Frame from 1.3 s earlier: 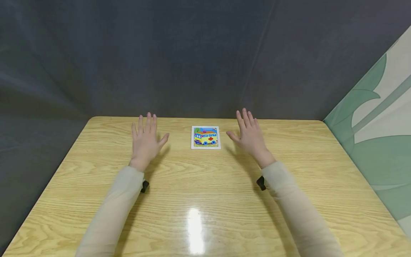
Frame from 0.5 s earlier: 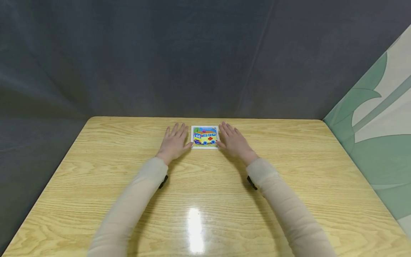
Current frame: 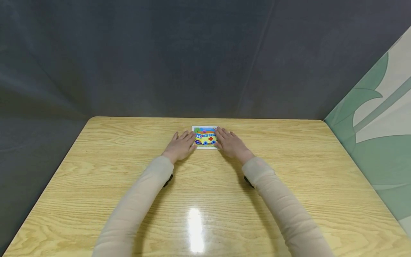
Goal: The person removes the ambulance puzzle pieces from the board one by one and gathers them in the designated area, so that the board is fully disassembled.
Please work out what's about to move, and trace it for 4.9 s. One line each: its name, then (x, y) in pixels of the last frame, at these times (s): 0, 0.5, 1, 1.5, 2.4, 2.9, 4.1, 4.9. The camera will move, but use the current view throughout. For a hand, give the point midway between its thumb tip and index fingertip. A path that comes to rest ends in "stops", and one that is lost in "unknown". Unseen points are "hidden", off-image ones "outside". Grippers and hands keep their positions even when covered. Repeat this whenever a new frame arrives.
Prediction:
white ambulance puzzle board: (206, 138) (205, 138) (205, 143) (205, 150) (208, 159) stops
green tree puzzle piece: (198, 131) (198, 131) (196, 136) (196, 142) (199, 151) stops
blue puzzle piece with red siren: (205, 131) (205, 131) (205, 136) (204, 142) (207, 151) stops
blue and orange corner puzzle piece: (213, 131) (213, 131) (212, 136) (213, 142) (215, 150) hidden hidden hidden
right hand: (219, 137) (218, 141) (219, 146) (219, 153) (221, 164) (212, 151) (204, 153) (204, 152)

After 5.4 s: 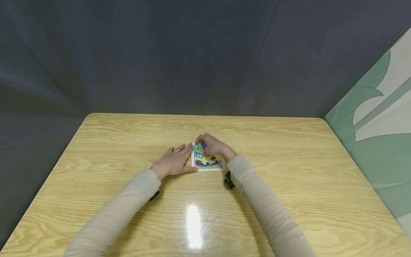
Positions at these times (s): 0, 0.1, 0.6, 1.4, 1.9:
green tree puzzle piece: (199, 148) (199, 148) (201, 148) (206, 140) hidden
right hand: (204, 150) (204, 150) (204, 148) (213, 137) unknown

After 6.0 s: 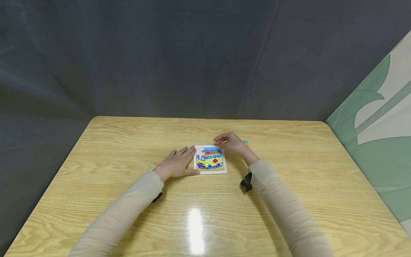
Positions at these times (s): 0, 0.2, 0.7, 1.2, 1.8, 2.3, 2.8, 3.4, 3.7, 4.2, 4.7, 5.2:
blue puzzle piece with red siren: (209, 151) (209, 151) (209, 151) (208, 151) (208, 151) (208, 150) (208, 150) (209, 151) (210, 149) (218, 143) (229, 139) (238, 138)
right hand: (221, 144) (217, 147) (213, 151) (210, 153) (211, 151) (211, 151) (212, 150) (213, 150) (217, 149) (225, 143) (237, 137) (247, 136)

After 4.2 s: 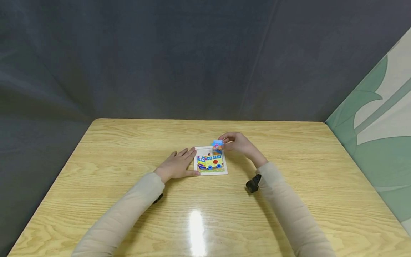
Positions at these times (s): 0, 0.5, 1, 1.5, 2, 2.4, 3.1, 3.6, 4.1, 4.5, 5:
blue puzzle piece with red siren: (218, 144) (229, 140) (237, 139) (245, 140) (255, 140) (259, 142) stops
right hand: (225, 144) (236, 138) (246, 137) (255, 137) (265, 138) (269, 140) (269, 142) (269, 142) (268, 144) (268, 144) (262, 139)

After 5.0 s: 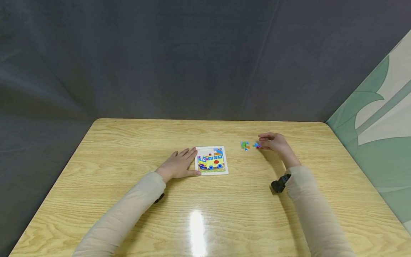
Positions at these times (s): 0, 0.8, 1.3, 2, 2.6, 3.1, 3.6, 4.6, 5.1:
blue and orange corner puzzle piece: (218, 152) (218, 152) (218, 152) (218, 152) (218, 151) (218, 151) (218, 151) (231, 140) (245, 137)
right hand: (263, 139) (231, 146) (225, 150) (222, 152) (222, 153) (221, 153) (221, 152) (239, 137) (253, 134)

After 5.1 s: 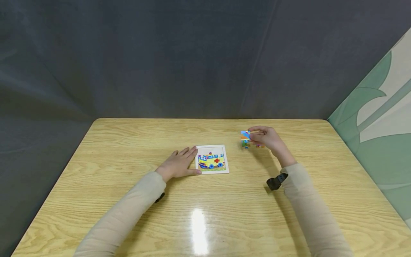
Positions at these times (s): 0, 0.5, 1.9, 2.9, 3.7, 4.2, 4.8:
blue and orange corner puzzle piece: (245, 136) (258, 135) (275, 141) stops
right hand: (254, 133) (266, 133) (284, 139) (284, 142) (278, 136) (245, 138) (217, 152)

